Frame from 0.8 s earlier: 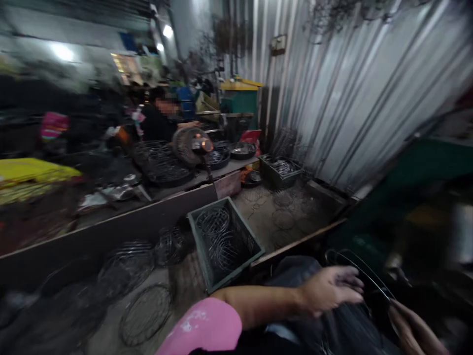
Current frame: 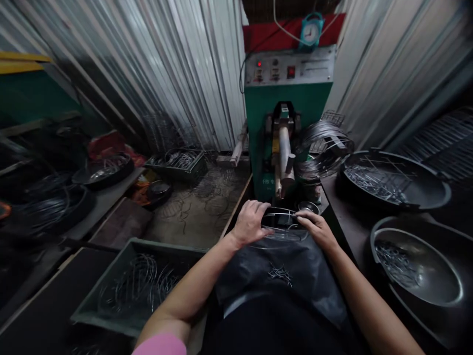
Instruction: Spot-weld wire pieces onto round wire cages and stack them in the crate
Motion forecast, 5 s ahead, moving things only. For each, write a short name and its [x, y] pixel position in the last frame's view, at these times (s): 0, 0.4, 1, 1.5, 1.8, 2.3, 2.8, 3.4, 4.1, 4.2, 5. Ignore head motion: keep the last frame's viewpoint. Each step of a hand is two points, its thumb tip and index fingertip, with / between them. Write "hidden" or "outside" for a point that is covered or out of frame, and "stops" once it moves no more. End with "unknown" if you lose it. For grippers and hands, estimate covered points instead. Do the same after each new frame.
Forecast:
round wire cage: [283, 223] [285, 216] [286, 218] [286, 218] [286, 218] [282, 215] [279, 208] stops
left hand: [275, 232]/[270, 206] [271, 220]/[278, 199] [275, 225]/[279, 205] [271, 223]/[277, 199] [275, 222]/[279, 199] [270, 220]/[271, 211] [268, 212]/[268, 206] [270, 212]/[269, 206] [271, 210]/[269, 204] [271, 211]/[269, 205] [272, 214]/[270, 201]
right hand: [297, 218]/[292, 218] [300, 213]/[295, 212] [299, 213]/[295, 214] [310, 214]/[309, 217] [310, 213]/[307, 214] [293, 212]/[292, 215] [294, 206]/[291, 207] [295, 207]/[292, 208] [295, 203]/[292, 205] [295, 203]/[292, 205] [303, 212]/[300, 205]

